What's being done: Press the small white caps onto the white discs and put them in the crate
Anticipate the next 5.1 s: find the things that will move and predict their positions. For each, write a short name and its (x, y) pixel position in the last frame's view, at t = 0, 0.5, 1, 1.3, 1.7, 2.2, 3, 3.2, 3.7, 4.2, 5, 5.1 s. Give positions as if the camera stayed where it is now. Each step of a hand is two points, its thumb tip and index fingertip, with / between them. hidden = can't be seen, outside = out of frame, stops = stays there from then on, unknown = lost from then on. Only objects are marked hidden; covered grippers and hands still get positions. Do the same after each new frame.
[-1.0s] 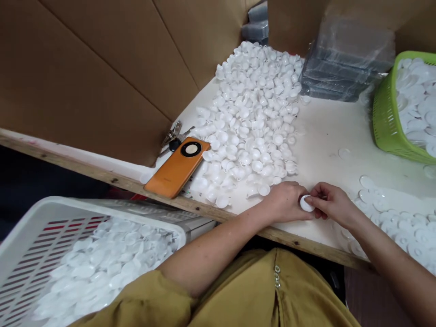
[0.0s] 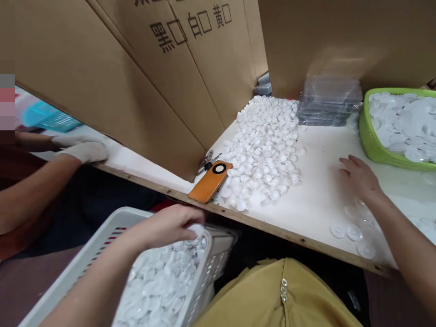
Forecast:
white plastic disc: hidden hidden (334, 194) (319, 207) (305, 208) (303, 202) hidden hidden hidden hidden hidden hidden
white plastic disc: hidden hidden hidden hidden hidden hidden hidden hidden (329, 201) (304, 206) (300, 210) (280, 217)
right hand: (340, 170)/(338, 163) (344, 177)/(342, 180) (334, 192)/(335, 191) (320, 204)/(323, 207) (303, 204)/(310, 207) (301, 204)/(309, 204) (357, 185)/(365, 186) (352, 186)/(360, 186) (328, 197)/(330, 197) (301, 201)/(307, 202) (310, 198)/(313, 200) (337, 193)/(336, 195)

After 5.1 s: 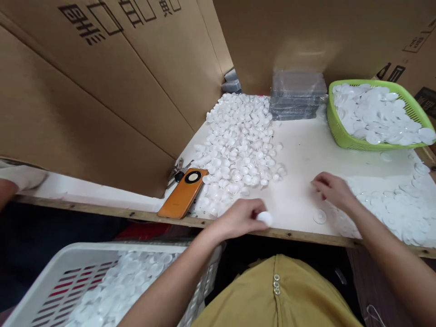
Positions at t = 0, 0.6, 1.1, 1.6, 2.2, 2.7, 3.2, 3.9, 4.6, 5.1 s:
white plastic disc: hidden (349, 174) (291, 202) (285, 203) (286, 201) hidden hidden hidden hidden hidden
white plastic disc: hidden hidden hidden hidden hidden hidden (326, 187) (287, 201) (287, 198) (267, 207)
left hand: (261, 227)/(260, 220) (253, 194)/(252, 190) (288, 208)/(289, 202) (289, 208)/(285, 204) (288, 207)/(284, 200) (169, 269)/(172, 258) (276, 184)/(279, 184) (289, 209)/(287, 202) (290, 207)/(287, 199) (270, 210)/(269, 209)
right hand: (315, 184)/(314, 186) (347, 177)/(344, 175) (288, 198)/(291, 199) (281, 200)/(287, 199) (283, 202)/(288, 198) (337, 182)/(341, 181) (325, 184)/(326, 181) (286, 199)/(292, 198) (285, 199)/(291, 196) (329, 179)/(331, 180)

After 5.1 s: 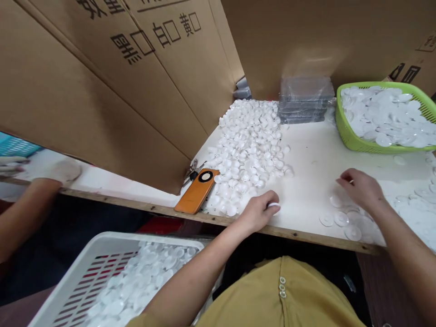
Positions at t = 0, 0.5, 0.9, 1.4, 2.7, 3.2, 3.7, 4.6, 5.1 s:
white plastic disc: hidden hidden hidden (305, 182) (294, 198) (293, 198) hidden hidden hidden
white plastic disc: hidden hidden hidden hidden hidden hidden hidden (305, 203) (291, 201)
left hand: (276, 208)/(275, 208) (182, 239)/(181, 237) (257, 196)/(252, 194) (294, 205)/(297, 194) (296, 206)/(293, 197) (297, 201)/(290, 196) (174, 264)/(170, 265) (285, 206)/(288, 199) (294, 205)/(289, 202)
right hand: (336, 181)/(339, 182) (344, 181)/(352, 181) (295, 189)/(297, 191) (302, 182)/(303, 183) (291, 194)/(298, 194) (289, 194)/(298, 193) (327, 206)/(331, 208) (306, 202)/(302, 198) (287, 197)/(294, 198)

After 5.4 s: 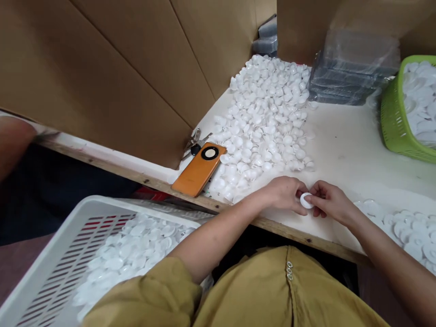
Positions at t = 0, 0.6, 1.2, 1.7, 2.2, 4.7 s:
white plastic disc: (307, 201) (307, 199) (154, 247) hidden hidden hidden
white plastic disc: hidden hidden hidden (347, 200) (330, 193) hidden
left hand: (308, 211)/(306, 200) (309, 203)/(304, 197) (161, 252)/(163, 241) (251, 206)/(243, 200) (313, 204)/(311, 197) unknown
right hand: (304, 197)/(312, 197) (305, 196)/(311, 197) (373, 205)/(376, 203) (349, 200)/(349, 191) (331, 190)/(332, 189) (433, 181)/outside

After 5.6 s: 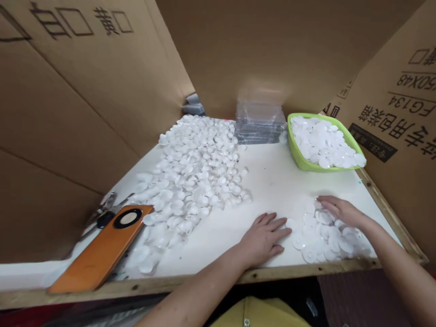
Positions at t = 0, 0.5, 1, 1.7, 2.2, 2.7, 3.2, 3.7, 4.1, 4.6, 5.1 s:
small white cap: hidden hidden hidden (246, 214) (243, 226) (242, 235) (244, 237) hidden hidden hidden hidden
white plastic disc: hidden hidden hidden hidden hidden (286, 225) (263, 246) (244, 238) (242, 235) (242, 233) outside
left hand: (280, 251)/(291, 232) (282, 252)/(292, 232) (259, 222)/(259, 211) (246, 218)/(247, 211) (243, 231)/(246, 221) (246, 243)/(247, 230) (245, 244)/(245, 234) (248, 243)/(244, 238) (249, 242)/(241, 236) (243, 246)/(242, 233) outside
right hand: (322, 200)/(317, 198) (332, 248)/(329, 220) (308, 218)/(307, 204) (310, 217)/(309, 207) (314, 218)/(314, 207) (288, 227)/(287, 223) (263, 244)/(265, 241) (239, 239)/(248, 232) (241, 237)/(248, 231) (241, 234)/(247, 230) (259, 215)/(259, 208)

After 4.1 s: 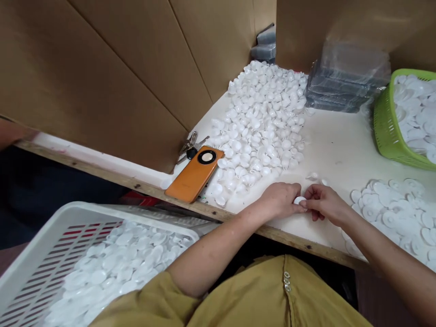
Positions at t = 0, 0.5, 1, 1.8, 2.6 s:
white plastic disc: (300, 202) (300, 200) (114, 262) hidden hidden
white plastic disc: hidden hidden hidden (355, 193) (313, 199)
left hand: (306, 210)/(296, 201) (300, 211)/(299, 199) (133, 263)/(137, 251) (310, 206)/(316, 194) (315, 203)/(309, 196)
right hand: (301, 203)/(307, 200) (301, 200)/(305, 199) (319, 188)/(317, 181) (349, 195)/(354, 191) (313, 195)/(318, 196)

